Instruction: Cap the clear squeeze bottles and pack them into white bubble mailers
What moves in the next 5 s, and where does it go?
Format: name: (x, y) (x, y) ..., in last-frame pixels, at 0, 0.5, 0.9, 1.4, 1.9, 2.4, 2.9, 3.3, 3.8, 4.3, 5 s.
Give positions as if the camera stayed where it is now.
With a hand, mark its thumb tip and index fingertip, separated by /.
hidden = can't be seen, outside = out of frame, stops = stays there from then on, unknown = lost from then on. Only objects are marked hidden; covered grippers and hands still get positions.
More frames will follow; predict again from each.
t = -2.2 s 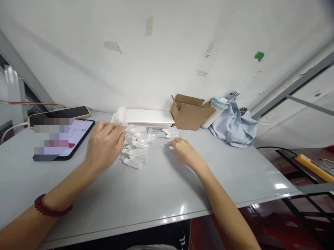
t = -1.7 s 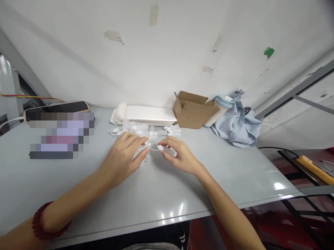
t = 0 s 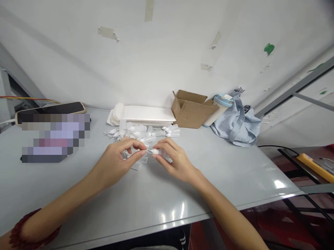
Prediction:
clear squeeze bottle with white tip: (160, 152) (160, 154) (161, 153) (160, 152) (160, 153) (158, 156) (155, 159) (154, 156) (153, 160) (144, 131) (140, 129)
left hand: (146, 149)/(144, 152) (146, 151)/(143, 153) (146, 151)/(144, 152) (146, 150)/(143, 152) (146, 150)/(142, 147) (144, 152)/(148, 145) (143, 157)/(153, 148) (146, 158)/(152, 150) (144, 158)/(147, 163) (126, 133)/(127, 137) (133, 141)/(135, 144)
right hand: (155, 156)/(152, 151) (156, 157)/(153, 152) (156, 156)/(154, 152) (157, 156)/(154, 151) (156, 155)/(153, 150) (156, 157)/(151, 156) (154, 160)/(150, 160) (154, 158)/(150, 157) (152, 162)/(148, 159) (167, 140)/(167, 133) (173, 142)/(170, 138)

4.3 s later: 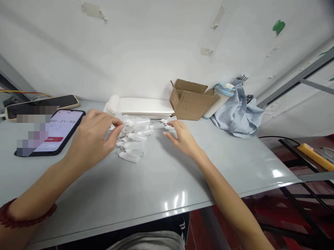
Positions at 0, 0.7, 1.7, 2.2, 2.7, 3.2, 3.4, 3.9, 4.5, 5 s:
clear squeeze bottle with white tip: (170, 128) (171, 131) (162, 135) (158, 141) stops
left hand: (120, 126)/(122, 130) (129, 134)/(131, 137) (138, 139)/(138, 132) (137, 134)/(137, 132) (138, 135)/(136, 143) (139, 137)/(139, 144) stops
right hand: (164, 133)/(165, 126) (171, 134)/(169, 130) (160, 138)/(157, 133) (157, 145)/(153, 140) (155, 147)/(151, 144) stops

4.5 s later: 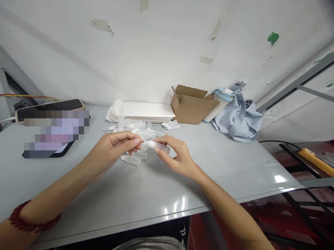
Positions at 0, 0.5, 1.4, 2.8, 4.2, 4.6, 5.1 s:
clear squeeze bottle with white tip: (159, 147) (160, 146) (161, 147) (158, 150) (136, 127) hidden hidden
clear squeeze bottle with white tip: hidden hidden hidden (173, 128) (170, 129) (165, 129) (161, 134)
left hand: (139, 140)/(140, 146) (141, 141)/(140, 147) (140, 141)/(140, 148) (144, 150)/(145, 155) (124, 128)/(127, 131) (134, 134)/(136, 131) (137, 138)/(139, 138)
right hand: (156, 149)/(151, 146) (156, 149)/(152, 146) (156, 148)/(152, 146) (152, 153)/(150, 149) (172, 131)/(168, 127) (168, 131)/(166, 127) (164, 137)/(161, 133)

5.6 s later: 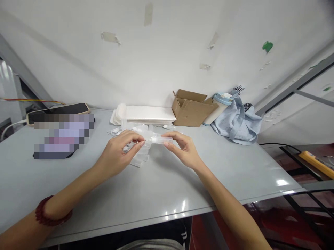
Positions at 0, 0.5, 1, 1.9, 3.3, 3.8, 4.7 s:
clear squeeze bottle with white tip: (161, 140) (161, 140) (162, 143) (158, 147) (135, 124) hidden hidden
clear squeeze bottle with white tip: hidden hidden hidden (178, 134) (179, 132) (168, 142) (164, 147)
left hand: (143, 142)/(144, 144) (143, 142)/(143, 144) (143, 142)/(143, 145) (144, 147)/(143, 151) (122, 128)/(123, 121) (141, 142)/(145, 135) (145, 148)/(146, 149)
right hand: (164, 143)/(161, 138) (164, 142)/(161, 139) (163, 144)/(161, 142) (159, 148)/(156, 144) (176, 134)/(174, 132) (164, 141)/(161, 140) (160, 149)/(156, 146)

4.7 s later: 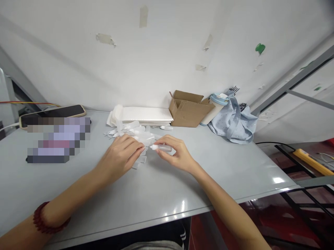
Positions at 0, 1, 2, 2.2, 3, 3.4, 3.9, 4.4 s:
clear squeeze bottle with white tip: (161, 148) (161, 148) (159, 157) (159, 158) (137, 128) (141, 129) stops
left hand: (142, 149)/(143, 150) (142, 150)/(144, 151) (142, 158)/(143, 164) (142, 158)/(142, 163) (123, 130)/(123, 131) (126, 132)/(126, 128) (128, 134)/(131, 132) (132, 139)/(136, 139)
right hand: (157, 150)/(153, 147) (157, 150)/(153, 147) (156, 159)/(150, 159) (155, 160)/(150, 160) (169, 135)/(169, 124) (168, 135)/(166, 128) (168, 136)/(163, 128) (167, 136)/(165, 132)

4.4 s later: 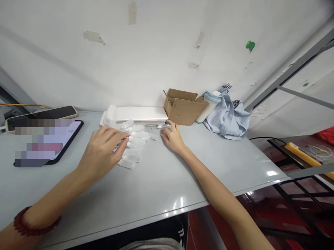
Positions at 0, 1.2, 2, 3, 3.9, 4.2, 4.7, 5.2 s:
clear squeeze bottle with white tip: (163, 127) (153, 138) (152, 141) (147, 143) (148, 142) (146, 145) (146, 141) (147, 141)
left hand: (126, 139)/(130, 138) (136, 147)/(140, 141) (138, 149)/(136, 143) (138, 150)/(139, 155) stops
right hand: (162, 134)/(161, 131) (162, 134)/(157, 138) (162, 135)/(159, 142) (158, 138)/(155, 144) (158, 137)/(156, 144) (154, 140)/(153, 145) (159, 134)/(156, 140) (159, 135)/(156, 140)

